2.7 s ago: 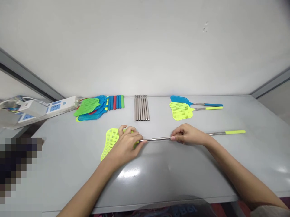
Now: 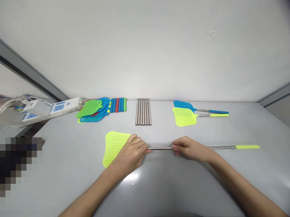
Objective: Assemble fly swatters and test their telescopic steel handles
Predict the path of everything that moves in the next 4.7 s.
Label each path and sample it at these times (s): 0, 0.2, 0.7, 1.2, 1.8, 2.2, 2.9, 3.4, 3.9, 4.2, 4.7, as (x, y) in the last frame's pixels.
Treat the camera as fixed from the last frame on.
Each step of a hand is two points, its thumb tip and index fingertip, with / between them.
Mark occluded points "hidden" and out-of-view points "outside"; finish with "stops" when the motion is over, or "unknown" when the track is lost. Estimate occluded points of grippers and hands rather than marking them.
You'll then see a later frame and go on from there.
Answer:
neon yellow fly swatter with telescopic steel handle: (166, 148) (166, 149) (165, 149) (166, 147) (169, 137) (167, 141) (167, 149) (167, 150) (167, 152) (167, 153) (167, 155)
left hand: (149, 148)/(144, 156) (149, 149)/(144, 156) (150, 149)/(144, 155) (149, 149)/(145, 153) (133, 131)/(130, 121) (134, 131)/(125, 120) (134, 134)/(128, 132) (135, 135)/(128, 132) (137, 136)/(130, 134) (139, 137)/(131, 135) (139, 138)/(132, 137)
right hand: (173, 148)/(179, 156) (172, 148)/(178, 158) (171, 148)/(173, 155) (176, 149)/(180, 153) (178, 138)/(183, 145) (175, 141)/(180, 148) (172, 148)/(178, 157) (170, 149)/(177, 159) (170, 150)/(177, 161) (169, 151)/(175, 162) (168, 152)/(175, 163)

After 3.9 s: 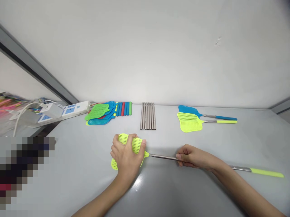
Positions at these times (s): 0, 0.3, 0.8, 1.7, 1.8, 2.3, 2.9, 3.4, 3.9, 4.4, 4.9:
neon yellow fly swatter with telescopic steel handle: (172, 159) (172, 159) (172, 161) (171, 159) (171, 159) (170, 159) (169, 155) (167, 145) (164, 145) (164, 145) (166, 148)
left hand: (142, 140)/(135, 137) (144, 141)/(137, 138) (144, 142)/(137, 141) (145, 141)/(142, 135) (145, 141)/(142, 133) (160, 158)/(162, 147) (156, 153)/(156, 154) (146, 145)/(144, 147) (144, 146)/(139, 150) (145, 146)/(138, 154) (147, 150)/(143, 157)
right hand: (175, 157)/(182, 168) (174, 157)/(181, 169) (174, 159)/(180, 170) (173, 158)/(176, 169) (172, 157)/(176, 168) (171, 157)/(174, 167) (175, 155)/(178, 164) (190, 148)/(193, 153) (196, 147)/(205, 152) (201, 133)/(204, 143) (196, 148)/(203, 155)

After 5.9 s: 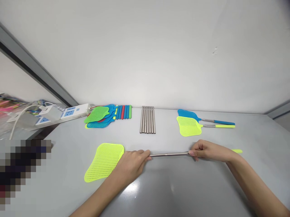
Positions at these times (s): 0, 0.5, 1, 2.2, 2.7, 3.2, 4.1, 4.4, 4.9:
neon yellow fly swatter with telescopic steel handle: (166, 154) (165, 155) (166, 156) (166, 161) (165, 164) (166, 166) (166, 163) (166, 162) (164, 162)
left hand: (149, 156)/(145, 162) (150, 157)/(146, 163) (151, 158)/(147, 163) (156, 163)/(153, 168) (157, 165)/(154, 170) (160, 167)/(157, 172) (160, 164)/(154, 170) (158, 163)/(163, 165) (155, 162)/(148, 171)
right hand: (190, 155)/(199, 162) (188, 155)/(199, 163) (186, 155)/(197, 164) (176, 160)/(188, 170) (172, 160)/(185, 173) (170, 162)/(181, 176) (171, 167)/(173, 171) (171, 165)/(181, 173) (172, 165)/(184, 170)

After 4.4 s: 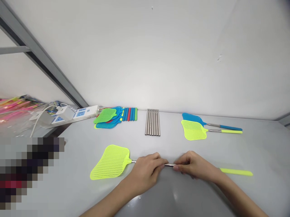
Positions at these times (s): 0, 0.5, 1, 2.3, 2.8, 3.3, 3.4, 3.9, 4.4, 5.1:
neon yellow fly swatter with telescopic steel handle: (170, 165) (168, 164) (168, 165) (178, 137) (180, 136) (178, 137) (178, 138) (175, 144) (171, 144) (177, 134)
left hand: (162, 165)/(168, 167) (160, 164)/(153, 172) (161, 164)/(154, 173) (174, 138)/(160, 145) (173, 136)/(158, 143) (173, 138)/(159, 145) (174, 139)/(160, 145) (176, 146)/(166, 148) (175, 146)/(163, 148) (165, 136)/(152, 137)
right hand: (175, 168)/(185, 176) (176, 168)/(188, 173) (175, 167)/(179, 176) (186, 140)/(199, 148) (186, 138)/(193, 146) (183, 137)/(187, 147) (182, 138)/(188, 147) (179, 146)/(189, 153) (175, 144)/(181, 153) (192, 139)/(200, 143)

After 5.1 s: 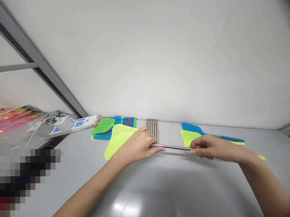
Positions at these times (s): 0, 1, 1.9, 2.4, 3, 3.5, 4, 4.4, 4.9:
neon yellow fly swatter with telescopic steel handle: (177, 147) (181, 151) (183, 153) (181, 154) (180, 160) (178, 157) (176, 158) (174, 159) (176, 163)
left hand: (164, 149)/(150, 150) (164, 151)/(151, 157) (166, 153)/(155, 160) (167, 154)/(156, 161) (173, 161)/(162, 168) (171, 158)/(166, 163) (173, 160)/(169, 163) (174, 161)/(168, 165) (173, 166)/(166, 164)
right hand: (192, 153)/(202, 157) (205, 158)/(208, 165) (195, 157)/(211, 162) (190, 158)/(200, 167) (188, 162)/(200, 171) (185, 160)/(198, 166) (179, 157)/(184, 169) (176, 159)/(180, 171) (179, 162)/(177, 170)

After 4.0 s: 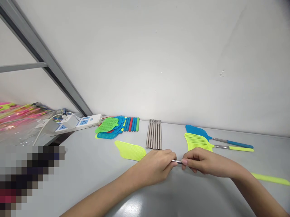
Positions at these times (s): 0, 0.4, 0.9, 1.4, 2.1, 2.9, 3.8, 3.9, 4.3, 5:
neon yellow fly swatter with telescopic steel handle: (179, 162) (177, 163) (179, 167) (178, 165) (188, 158) (184, 165) (185, 159) (186, 159) (194, 151) (195, 149)
left hand: (176, 164)/(172, 167) (178, 165)/(171, 169) (176, 170)/(169, 168) (174, 170)/(163, 171) (166, 160)/(155, 163) (170, 166)/(159, 170) (171, 160)/(160, 162) (172, 160)/(161, 161) (165, 148)/(170, 138) (164, 165)/(169, 131)
right hand: (183, 161)/(188, 174) (180, 163)/(183, 176) (183, 167)/(181, 174) (183, 165)/(190, 174) (205, 158)/(214, 166) (189, 164)/(204, 176) (193, 165)/(200, 172) (195, 164)/(198, 168) (205, 152)/(205, 158) (207, 151)/(205, 155)

